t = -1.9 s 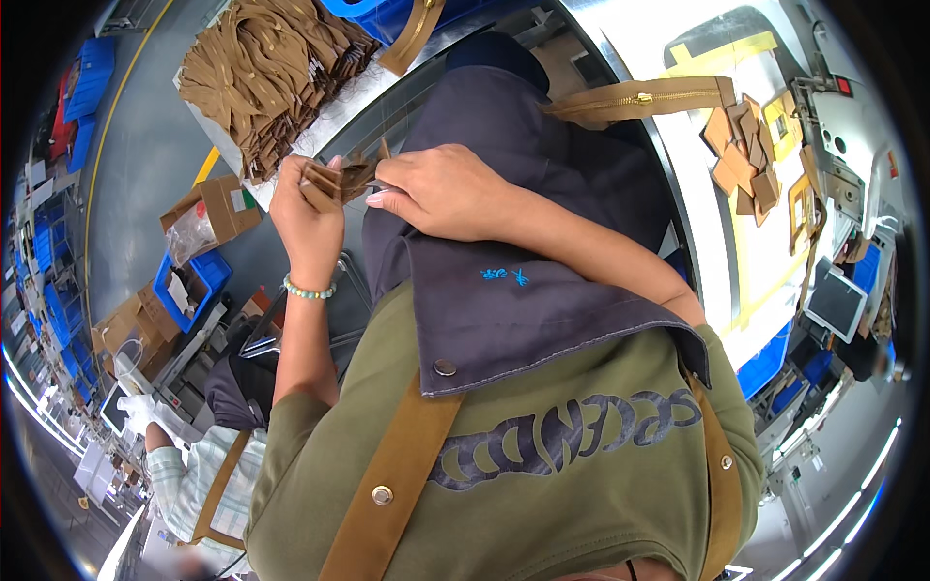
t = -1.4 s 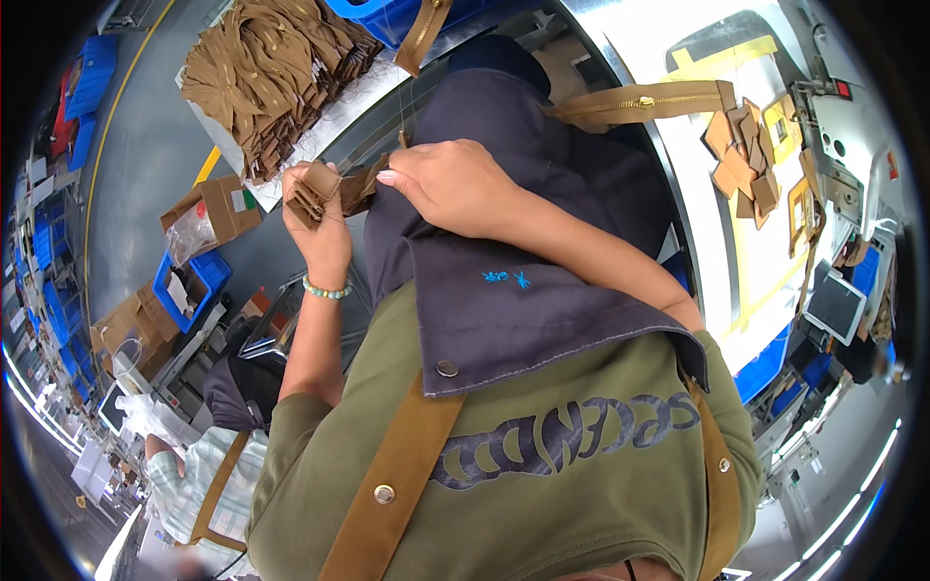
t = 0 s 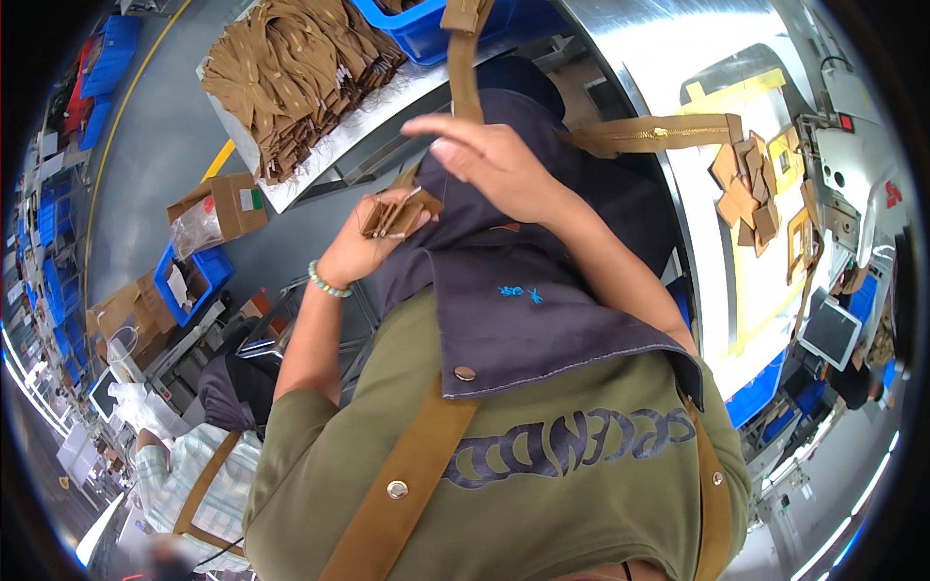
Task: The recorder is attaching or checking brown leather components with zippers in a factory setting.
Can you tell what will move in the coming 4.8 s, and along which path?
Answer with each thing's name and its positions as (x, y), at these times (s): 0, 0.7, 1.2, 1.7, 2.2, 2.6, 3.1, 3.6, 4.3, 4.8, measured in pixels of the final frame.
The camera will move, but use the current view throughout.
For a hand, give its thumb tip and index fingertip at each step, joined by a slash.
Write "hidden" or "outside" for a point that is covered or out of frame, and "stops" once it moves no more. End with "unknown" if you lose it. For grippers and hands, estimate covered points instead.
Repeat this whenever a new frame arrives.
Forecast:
first bundle of brown zippers: (398, 214) (348, 157) (408, 172) (386, 217) (349, 145) (428, 100) (372, 218) (337, 200) (212, 20) (337, 20)
left hand: (427, 219)/(429, 205) (376, 140)/(386, 130) (432, 186)/(433, 177) (379, 227)/(380, 207) (360, 122)/(364, 76) (431, 92)/(446, 58) (406, 238)/(410, 223) (366, 216)/(361, 183) unknown
right hand: (430, 145)/(416, 142) (430, 163)/(449, 166) (472, 115)/(461, 127) (409, 186)/(413, 171) (421, 148)/(443, 147) (456, 117)/(473, 127) (442, 117)/(426, 113) (423, 176)/(446, 172) (449, 162)/(473, 169) (463, 158)/(486, 167)

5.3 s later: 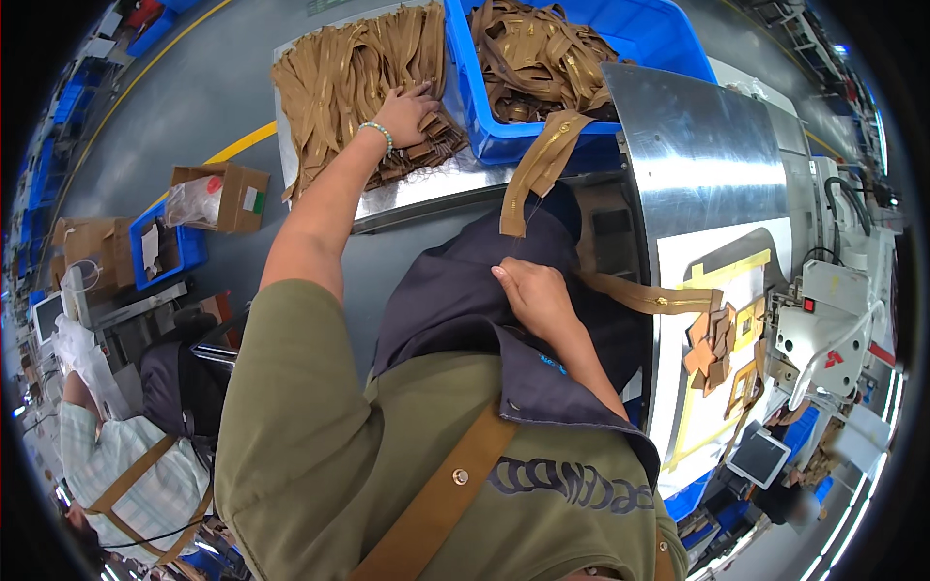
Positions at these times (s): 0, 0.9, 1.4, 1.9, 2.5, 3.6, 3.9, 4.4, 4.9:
second bundle of brown zippers: hidden hidden hidden hidden hidden (419, 327) (416, 295) (495, 264) (428, 309)
brown zipper with leather tab: (538, 163) (546, 169) (554, 170) (497, 314) (457, 308) hidden hidden hidden hidden
left hand: (419, 135)/(434, 108) (450, 180)/(451, 159) (519, 224)/(542, 208) (485, 328)/(469, 322) (464, 287)/(434, 285) (413, 346)/(435, 336) (437, 273)/(410, 277) (515, 252)/(543, 234) (446, 325)/(438, 311)
right hand: (498, 270)/(511, 282) (494, 267)/(504, 277) (525, 275)/(527, 285) (573, 261)/(544, 243) (505, 286)/(511, 290) (508, 270)/(484, 264) (483, 297)/(493, 297) (513, 287)/(510, 289) (501, 273)/(489, 261)

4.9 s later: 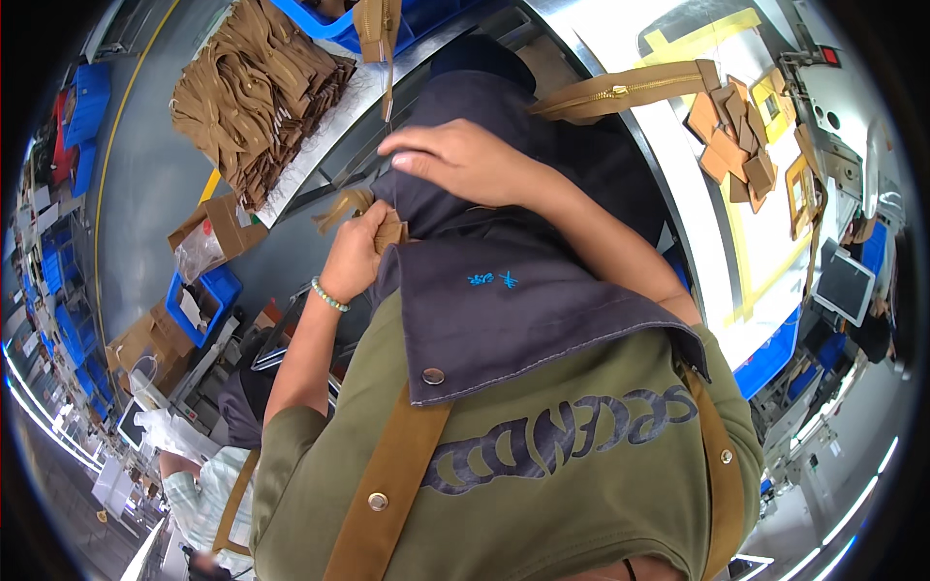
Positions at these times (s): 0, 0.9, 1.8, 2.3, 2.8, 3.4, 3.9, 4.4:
second bundle of brown zippers: (381, 227) (408, 101) (351, 261) (294, 217) (400, 203) (301, 166) (396, 104) (297, 247)
left hand: (408, 233)/(393, 223) (430, 103)/(426, 45) (341, 263)/(341, 247) (310, 182)/(295, 156) (411, 220)/(413, 200) (330, 178)/(317, 143) (413, 107)/(427, 90) (335, 284)/(311, 233)
right hand: (401, 154)/(396, 149) (399, 134)/(412, 136) (344, 178)/(338, 176) (376, 193)/(404, 188) (395, 135)/(392, 155) (407, 153)/(432, 150) (404, 123)/(421, 147) (384, 198)/(406, 181)

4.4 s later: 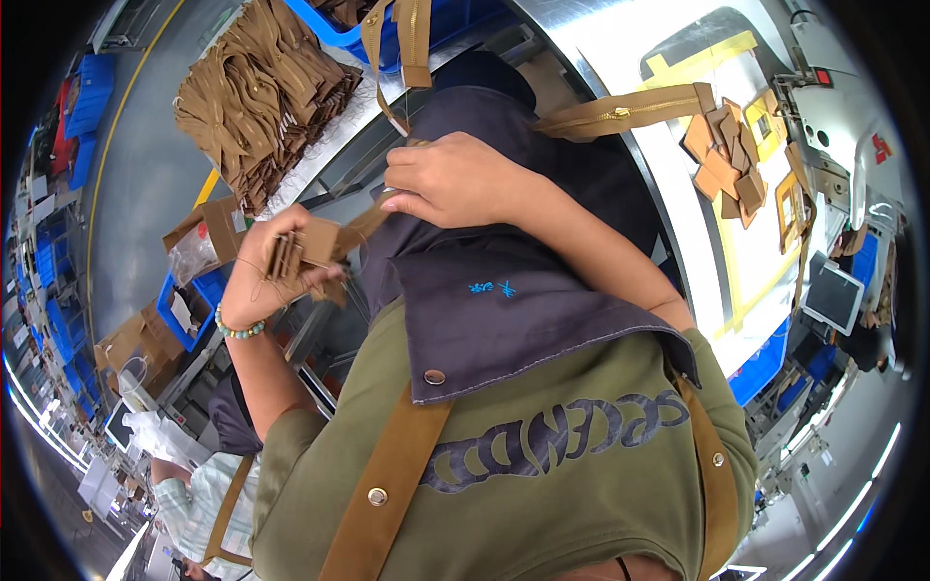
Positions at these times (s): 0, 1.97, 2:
second bundle of brown zippers: (302, 253) (385, 158) (385, 160)
left hand: (339, 291)/(317, 239) (421, 171)/(427, 134) (418, 173)/(424, 140)
right hand: (390, 208)/(411, 192) (423, 145)/(430, 183) (428, 138)/(431, 183)

